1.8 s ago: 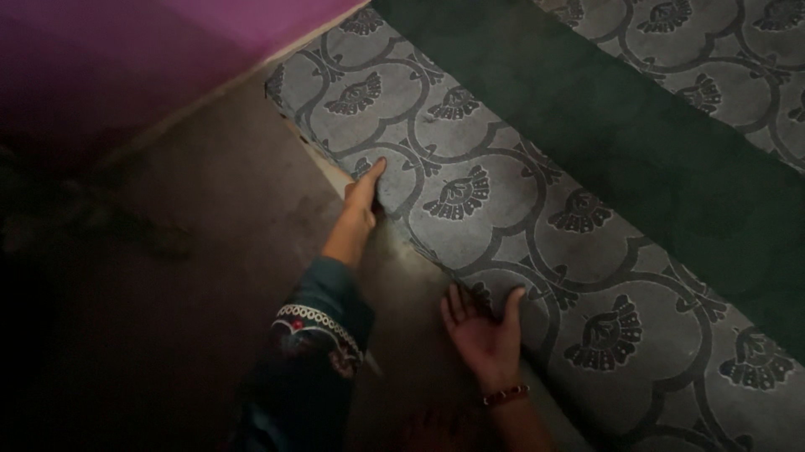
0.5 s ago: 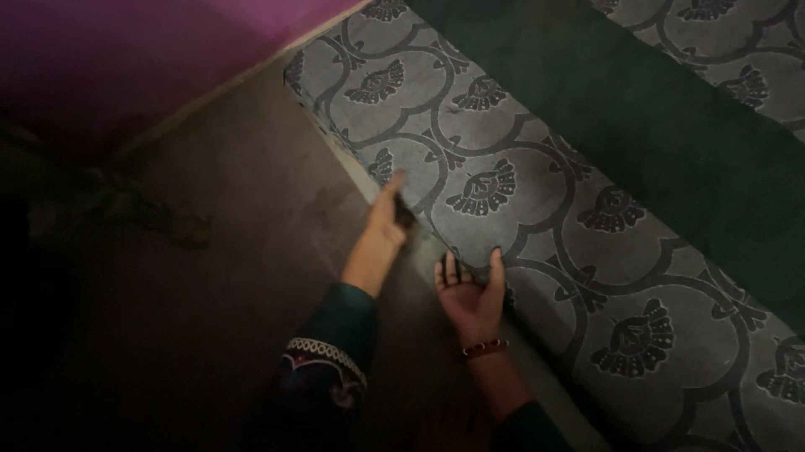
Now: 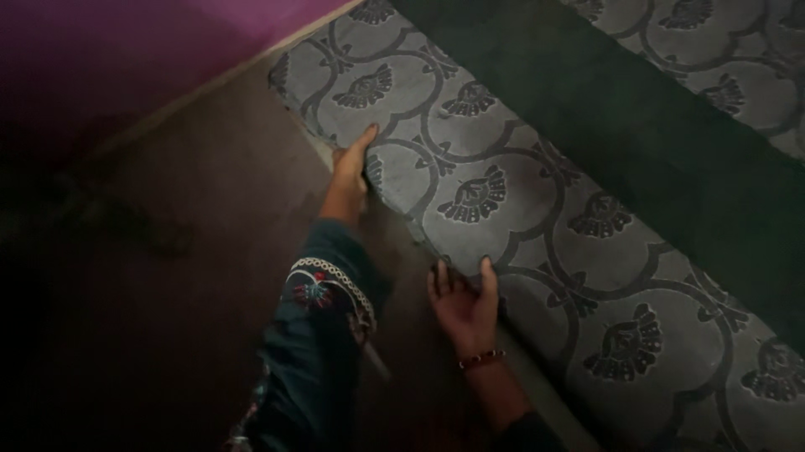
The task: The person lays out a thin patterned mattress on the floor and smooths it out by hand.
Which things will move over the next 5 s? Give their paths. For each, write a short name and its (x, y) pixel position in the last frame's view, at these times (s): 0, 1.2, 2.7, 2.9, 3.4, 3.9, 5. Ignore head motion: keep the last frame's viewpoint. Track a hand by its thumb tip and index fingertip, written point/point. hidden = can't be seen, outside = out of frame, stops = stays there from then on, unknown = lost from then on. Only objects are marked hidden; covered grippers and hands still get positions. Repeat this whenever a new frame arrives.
grey patterned mattress cover with green stripes: (591, 169) (620, 180) (624, 171) (620, 177) (604, 186) (600, 179) (578, 159)
left hand: (375, 127)/(353, 139) (303, 102)/(312, 96) (273, 91)/(246, 85) (248, 63)/(210, 39) (297, 121)/(253, 117) (358, 100)/(302, 94) (284, 72)/(276, 63)
right hand: (487, 261)/(464, 255) (454, 303)/(439, 305) (463, 323)/(449, 333) (464, 320)/(450, 331) (461, 343)/(443, 350) (536, 294)/(480, 295) (518, 332)/(502, 333)

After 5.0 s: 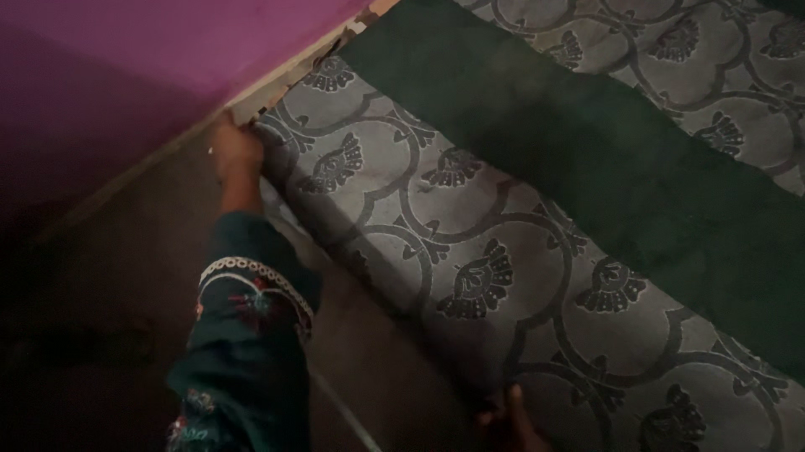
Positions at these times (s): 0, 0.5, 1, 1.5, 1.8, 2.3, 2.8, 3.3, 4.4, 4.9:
grey patterned mattress cover with green stripes: (572, 195) (567, 197) (556, 197) (554, 204) (552, 202) (558, 202) (553, 211) (572, 209) (723, 252) (751, 265)
left hand: (240, 128)/(231, 119) (245, 111)/(233, 101) (232, 93)/(231, 101) (241, 122)/(230, 131) (232, 108)/(203, 106) (300, 148)/(256, 148) (305, 136)/(297, 137) (292, 156)/(248, 170) (458, 316)/(525, 249) (499, 355)/(592, 299)
right hand: (531, 386)/(511, 384) (522, 401)/(513, 393) (514, 402)/(502, 391) (508, 397)/(497, 384) (486, 401)/(471, 420) (510, 372)/(479, 365) (540, 338)/(472, 336) (530, 347)/(479, 333) (733, 387)/(704, 340) (726, 382)/(748, 310)

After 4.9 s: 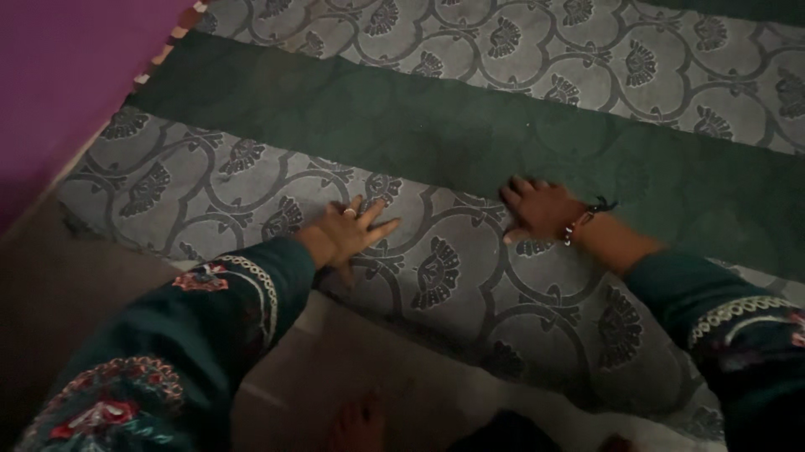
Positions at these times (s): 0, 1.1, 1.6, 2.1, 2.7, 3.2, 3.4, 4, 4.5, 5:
grey patterned mattress cover with green stripes: (478, 157) (486, 148) (466, 153) (455, 160) (454, 163) (452, 159) (452, 161) (438, 142) stops
left hand: (347, 289)/(399, 222) (322, 270)/(357, 233) (304, 251)/(285, 252) (296, 238)/(293, 245) (294, 243)/(289, 251) (294, 256)/(285, 277) (292, 265)/(274, 284) (268, 242)/(288, 243) (253, 243)/(267, 242) (252, 250)/(235, 271)
right hand: (507, 243)/(504, 190) (375, 302)/(354, 279) (426, 292)/(393, 300) (426, 291)/(407, 315) (494, 302)/(460, 306) (493, 307)/(454, 315) (497, 306)/(457, 312) (512, 303)/(474, 320) (583, 317)/(531, 342) (520, 330)/(507, 346)

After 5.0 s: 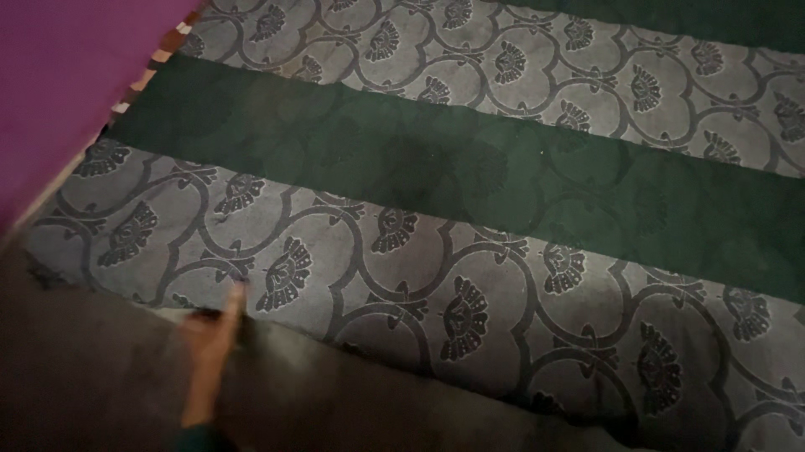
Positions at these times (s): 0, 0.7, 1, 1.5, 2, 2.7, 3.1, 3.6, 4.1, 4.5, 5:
grey patterned mattress cover with green stripes: (447, 176) (664, 144) stops
left hand: (241, 291)/(219, 312) (334, 200)/(313, 178) (335, 195)/(313, 174) (340, 195)/(319, 174) (349, 195)/(328, 175) (344, 198)/(324, 179) (341, 195)/(321, 177) (448, 156)/(453, 129) (721, 230)/(755, 200) (716, 214)/(751, 164) (555, 177)/(547, 138)
right hand: (539, 376)/(522, 390) (441, 208)/(452, 173) unknown

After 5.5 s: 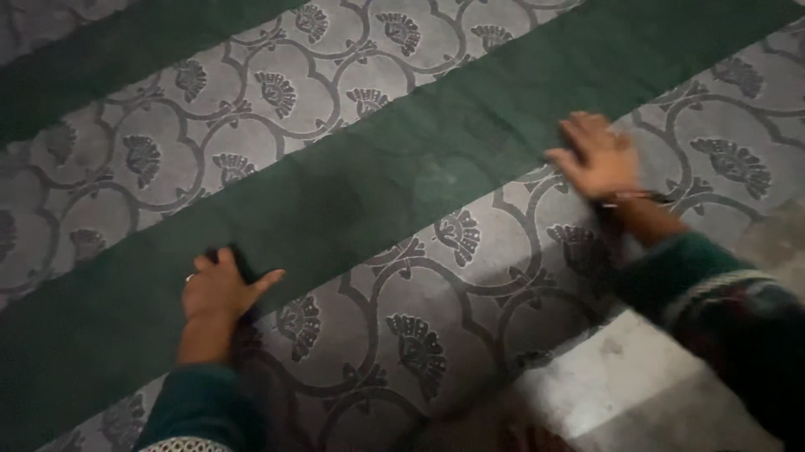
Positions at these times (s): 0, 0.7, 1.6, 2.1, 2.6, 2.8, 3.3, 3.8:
left hand: (281, 274)/(222, 254) (436, 229)/(392, 164) (429, 233)/(386, 168) (433, 234)/(389, 168) (436, 220)/(390, 156) (437, 217)/(388, 153) (438, 220)/(391, 154) (290, 265)/(281, 189)
right hand: (553, 156)/(561, 123) (419, 182)/(412, 151) (540, 168)/(547, 141) (548, 150)/(567, 118) (588, 153)/(624, 125) (493, 179)/(502, 139) (570, 153)/(587, 123) (583, 161)/(615, 123)

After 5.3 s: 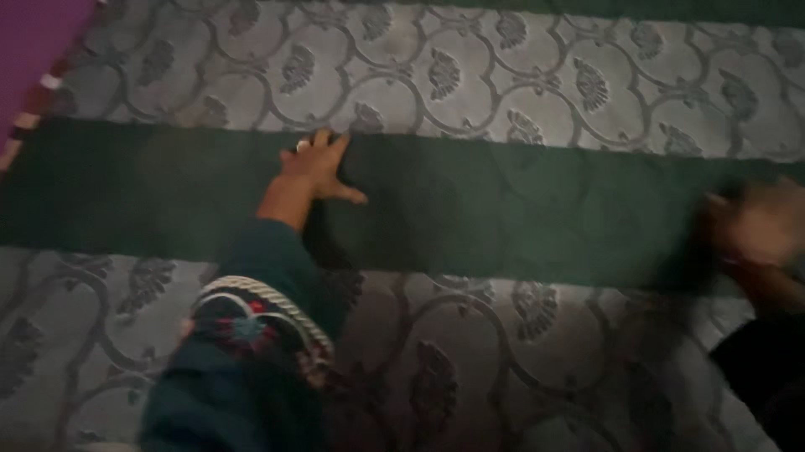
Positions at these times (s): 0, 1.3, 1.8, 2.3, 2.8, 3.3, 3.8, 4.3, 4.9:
left hand: (364, 210)/(351, 135) (394, 213)/(363, 132) (426, 213)/(400, 132) (431, 206)/(409, 129) (527, 235)/(547, 148) (490, 241)/(530, 153) (468, 226)/(507, 146) (464, 228)/(505, 151) (470, 220)/(496, 151)
right hand: (707, 193)/(751, 174) (778, 229)/outside (441, 153)/(439, 119) outside (689, 225)/(698, 178) (608, 161)/(623, 134) outside outside outside

